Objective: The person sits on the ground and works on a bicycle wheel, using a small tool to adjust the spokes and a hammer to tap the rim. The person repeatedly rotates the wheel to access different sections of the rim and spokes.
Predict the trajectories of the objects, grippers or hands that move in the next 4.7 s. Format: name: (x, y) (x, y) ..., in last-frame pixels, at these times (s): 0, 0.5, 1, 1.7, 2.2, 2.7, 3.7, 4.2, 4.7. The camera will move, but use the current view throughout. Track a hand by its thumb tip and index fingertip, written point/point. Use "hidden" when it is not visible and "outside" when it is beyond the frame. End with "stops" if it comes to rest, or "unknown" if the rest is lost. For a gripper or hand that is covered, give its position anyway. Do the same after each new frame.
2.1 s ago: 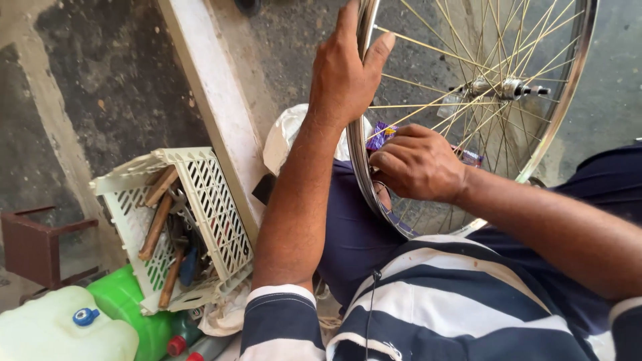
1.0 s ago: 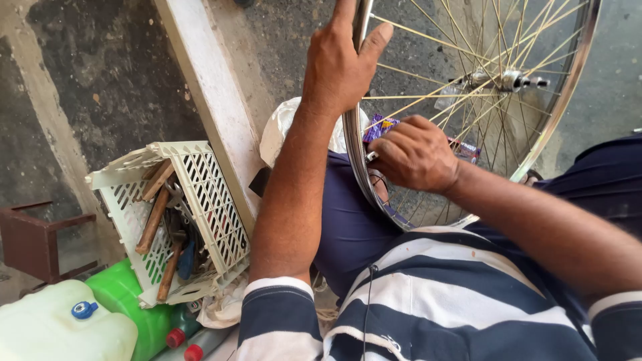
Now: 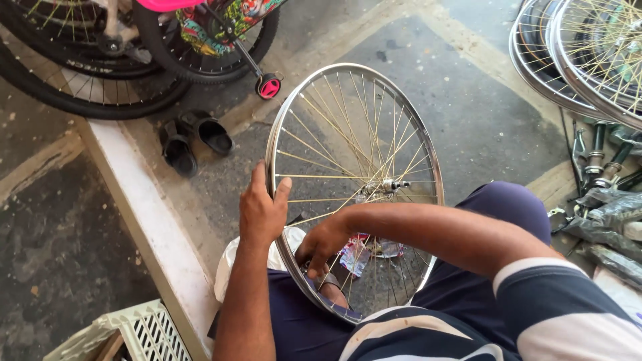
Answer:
silver spoked bicycle wheel: (369, 188) (366, 189) (365, 190) (362, 190) (364, 194) (357, 196) (365, 199) (358, 191) (354, 192)
small round metal spoke wrench: (306, 267) hidden hidden (341, 228) (315, 254) (324, 259) (316, 265) (311, 268) (306, 275)
left hand: (288, 179)/(264, 160) (288, 177)/(268, 161) (292, 174)/(268, 158) (296, 220)/(260, 201) (288, 174)/(257, 150) (310, 167)/(287, 146) (310, 158)/(290, 146) (282, 179)/(250, 162) (281, 181)/(260, 163)
right hand: (309, 280)/(302, 277) (316, 283)/(303, 264) (319, 276)/(314, 270) (347, 238)/(340, 220) (321, 263)/(310, 246) (339, 259)/(322, 249) (330, 261)/(330, 246) (320, 279)/(322, 274) (317, 279)/(311, 270)

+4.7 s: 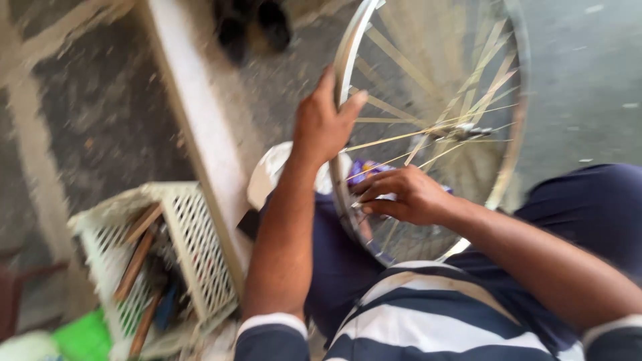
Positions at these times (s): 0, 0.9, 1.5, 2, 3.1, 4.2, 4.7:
small round metal spoke wrench: (358, 205) (341, 192) (355, 205) (371, 195) (354, 206) stops
left hand: (362, 95)/(341, 66) (354, 92)/(337, 64) (360, 100)/(333, 68) (359, 99)/(327, 62) (352, 89)/(326, 63) (352, 80)/(336, 72) (345, 75)/(331, 63)
right hand: (369, 211)/(365, 201) (346, 208)/(345, 194) (359, 214)/(356, 200) (378, 204)/(368, 191) (361, 217)/(353, 193) (357, 215)/(359, 200) (354, 211)/(344, 190)

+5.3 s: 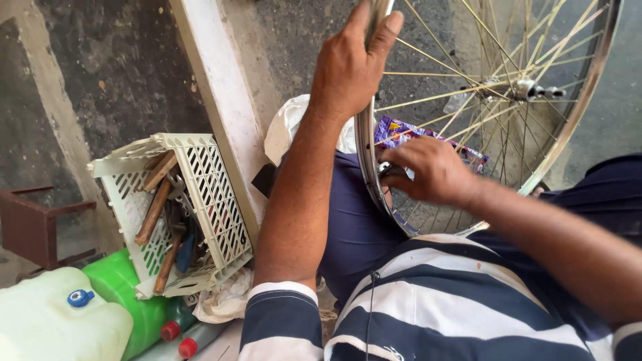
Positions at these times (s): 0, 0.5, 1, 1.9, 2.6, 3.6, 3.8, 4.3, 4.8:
silver spoked bicycle wheel: (498, 90) (502, 93) (521, 100) (516, 98) (557, 87) outside outside (538, 40) (489, 94)
small round metal spoke wrench: (387, 169) (400, 163) (399, 113) (416, 126) (529, 47) (433, 47) (425, 47) outside (383, 102)
left hand: (395, 20)/outside (396, 24)/(385, 10) (413, 33)/(393, 19) (408, 29)/(388, 23) outside/(398, 13) (421, 93)/(421, 90) (422, 55)/(414, 56) outside (383, 132)/(376, 100)
right hand: (384, 184)/(383, 162) (406, 173)/(398, 158) (404, 129)/(403, 111) (398, 135)/(407, 125) (394, 166)/(400, 130) (461, 152)/(485, 109) (454, 152)/(474, 111) (370, 111)/(381, 77) (377, 107)/(372, 108)

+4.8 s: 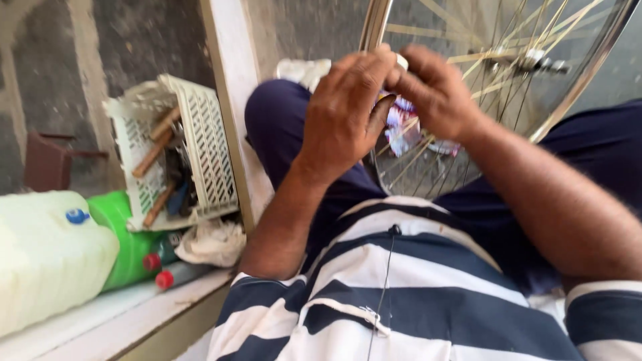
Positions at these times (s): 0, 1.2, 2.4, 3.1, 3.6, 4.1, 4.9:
silver spoked bicycle wheel: (504, 60) (507, 64) (499, 59) (507, 42) (515, 40) (506, 51) (511, 49)
small round metal spoke wrench: (399, 62) (387, 83) (415, 87) (413, 73) (417, 69) (409, 67) (391, 72)
left hand: (397, 97)/(392, 60) (305, 331)/(297, 314) outside outside outside outside outside
right hand: (393, 75)/(388, 79) (376, 95)/(373, 89) (407, 105)/(407, 86) (423, 81)/(415, 57) (427, 75)/(421, 55) (408, 89)/(406, 65) (388, 82)/(386, 62)

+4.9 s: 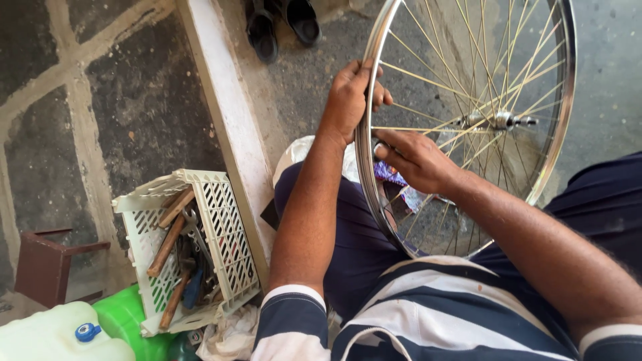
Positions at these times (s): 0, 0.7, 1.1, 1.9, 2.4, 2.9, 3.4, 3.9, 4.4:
silver spoked bicycle wheel: (478, 121) (472, 122) (473, 117) (468, 115) (471, 107) (479, 113) (483, 117) (476, 117) (453, 116)
small round metal spoke wrench: (380, 148) (380, 154) (393, 169) (378, 176) (372, 174) (386, 150) (392, 125) (432, 109) (386, 149)
left hand: (367, 60)/(380, 73) (362, 60)/(376, 73) (359, 59)/(373, 70) (354, 59)/(370, 71) (342, 70)/(360, 71) (376, 159)/(346, 123) (385, 135)/(359, 96) (365, 147)/(338, 100) (357, 87)/(342, 72)
right hand: (378, 154)/(373, 137) (379, 169)/(387, 156) (392, 183)/(395, 172) (378, 189)/(369, 165) (373, 185)/(377, 171) (388, 162)/(394, 150) (388, 137)/(398, 131) (419, 131)/(431, 121) (382, 161)/(387, 149)

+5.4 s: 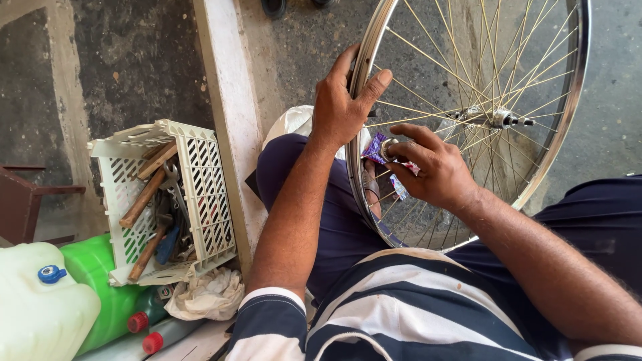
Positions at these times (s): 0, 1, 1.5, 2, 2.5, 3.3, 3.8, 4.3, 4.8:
silver spoked bicycle wheel: (478, 117) (467, 120) (479, 118) (489, 109) (488, 114) (495, 109) (494, 103) (501, 115) (495, 112)
small round metal spoke wrench: (389, 149) (379, 154) (381, 154) (383, 155) (376, 160) (382, 159) (384, 157) (383, 167) (381, 167)
left hand: (387, 76)/(365, 46) (397, 78)/(375, 47) (395, 66)/(377, 43) (395, 66)/(378, 41) (393, 75)/(377, 52) (395, 74)/(379, 51) (392, 66)/(379, 48) (396, 69)/(383, 65) (389, 65)/(380, 59)
right hand: (389, 166)/(392, 153) (383, 166)/(379, 146) (385, 168)/(390, 144) (376, 165)/(378, 148) (378, 173)/(375, 163) (386, 184)/(390, 166) (388, 175)/(388, 158) (381, 176)/(385, 160) (384, 167)/(387, 156)

